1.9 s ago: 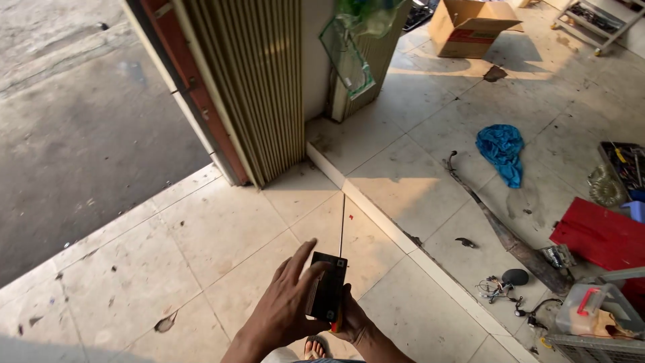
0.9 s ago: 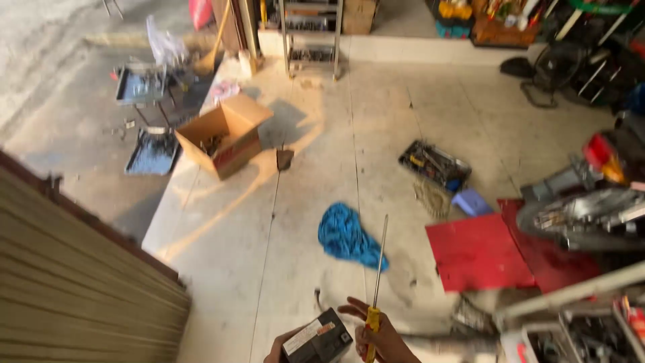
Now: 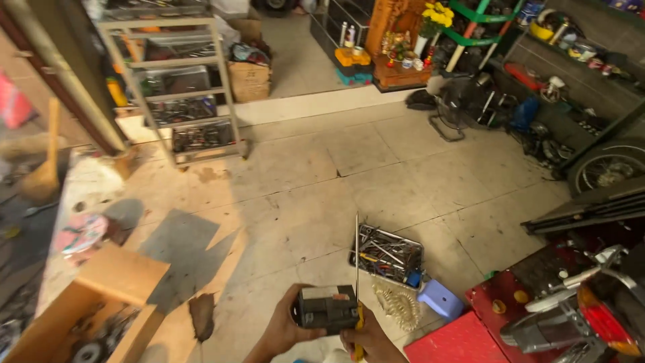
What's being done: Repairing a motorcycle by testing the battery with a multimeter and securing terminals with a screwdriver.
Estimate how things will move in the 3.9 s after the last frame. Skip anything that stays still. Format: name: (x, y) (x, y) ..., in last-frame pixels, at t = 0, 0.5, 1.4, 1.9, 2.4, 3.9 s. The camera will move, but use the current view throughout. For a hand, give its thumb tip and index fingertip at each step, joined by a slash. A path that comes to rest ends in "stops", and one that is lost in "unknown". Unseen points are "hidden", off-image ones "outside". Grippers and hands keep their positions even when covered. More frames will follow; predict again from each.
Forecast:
black motorcycle battery: (328, 308) (326, 133) (321, 17) outside outside outside
long yellow-handled screwdriver: (358, 302) (345, 131) (332, 16) outside outside outside
left hand: (328, 328)/(317, 289) (308, 146)/(301, 138) (311, 1)/(308, 6) outside outside outside
right hand: (339, 332)/(337, 300) (335, 137)/(332, 132) (326, 19)/(328, 20) outside outside outside

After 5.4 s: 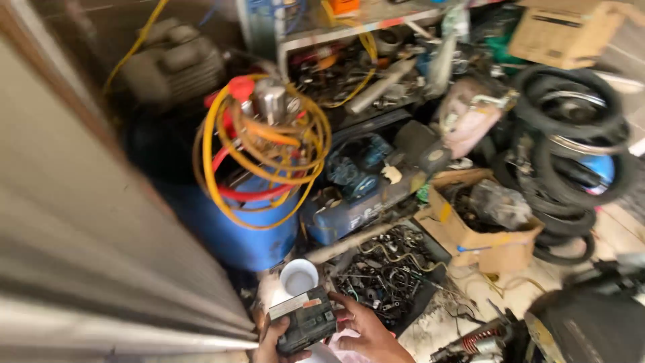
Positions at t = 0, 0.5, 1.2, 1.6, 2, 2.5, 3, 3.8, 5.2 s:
black motorcycle battery: (302, 320) (291, 281) (368, 141) (381, 45) (365, 13) (360, 10) (358, 14) (351, 20) (354, 15)
blue charger clip: hidden hidden outside outside outside outside outside hidden (360, 17)
left hand: (288, 319)/(281, 306) (280, 279)/(277, 276) (356, 147)/(345, 142) (389, 55)/(369, 46) (370, 22)/(355, 14) (366, 17)/(347, 16) (363, 20)/(341, 18) stops
right hand: (331, 338)/(327, 293) (305, 285)/(306, 243) (383, 138)/(370, 115) (395, 55)/(381, 32) outside outside (388, 9)/(394, 10) (337, 2)/outside (370, 17)/(374, 16)

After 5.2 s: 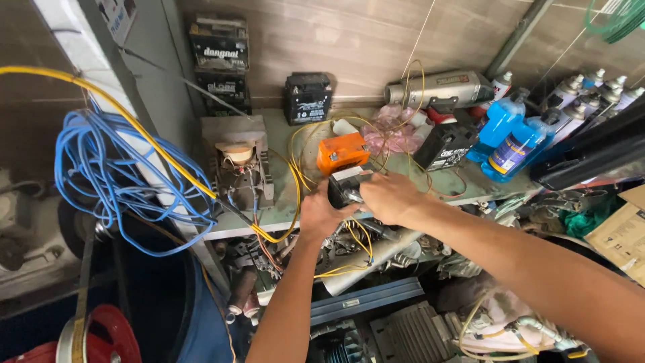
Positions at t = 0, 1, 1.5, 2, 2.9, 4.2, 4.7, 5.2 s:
orange motorcycle battery: (343, 153) (344, 132) outside hidden hidden hidden hidden hidden
right hand: (367, 208)/(375, 207) (357, 157)/(344, 118) outside unknown

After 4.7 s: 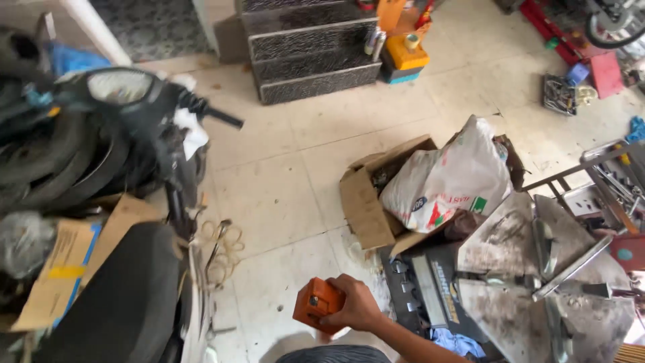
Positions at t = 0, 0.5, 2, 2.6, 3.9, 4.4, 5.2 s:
long yellow-handled screwdriver: (220, 296) (283, 187) outside outside outside outside outside
orange motorcycle battery: (321, 306) (363, 134) outside outside outside outside outside
right hand: (323, 318)/(326, 281) (363, 143)/(371, 129) outside outside outside outside unknown

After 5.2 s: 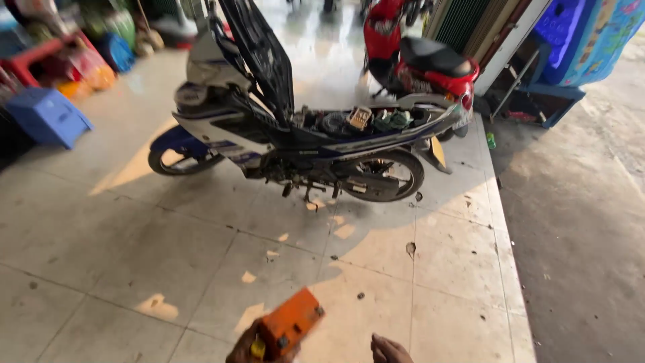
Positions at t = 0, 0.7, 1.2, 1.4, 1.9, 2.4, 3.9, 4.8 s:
long yellow-handled screwdriver: (258, 349) (305, 124) (302, 99) (305, 98) (311, 110) (309, 115) (317, 126) (316, 126)
orange motorcycle battery: (291, 322) (314, 118) (307, 95) (310, 96) (313, 107) (312, 113) stops
left hand: (284, 324)/(286, 313) (320, 121)/(303, 113) (311, 98)/(300, 99) (314, 96)/(303, 99) (320, 109)/(306, 110) (319, 117)/(305, 114) (318, 123)/(313, 124) (314, 124)/(313, 126)

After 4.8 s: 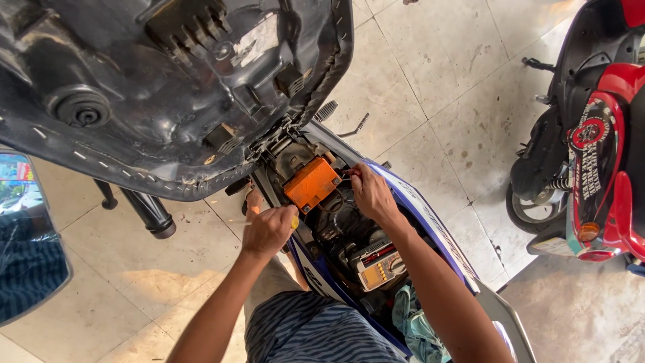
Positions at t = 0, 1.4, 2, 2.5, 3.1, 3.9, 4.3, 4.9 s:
left hand: (296, 214)/(290, 218) (295, 220)/(294, 213) (302, 221)/(298, 215) (305, 222)/(299, 214) (305, 222)/(301, 213) (305, 222)/(302, 212) (303, 223)/(301, 212) (296, 221)/(296, 213)
right hand: (353, 180)/(351, 173) (350, 182)/(349, 179) (344, 184)/(347, 181) (347, 178)/(346, 176) (341, 184)/(342, 178) (346, 181)/(348, 177) (344, 181)/(347, 177) (350, 227)/(345, 220)

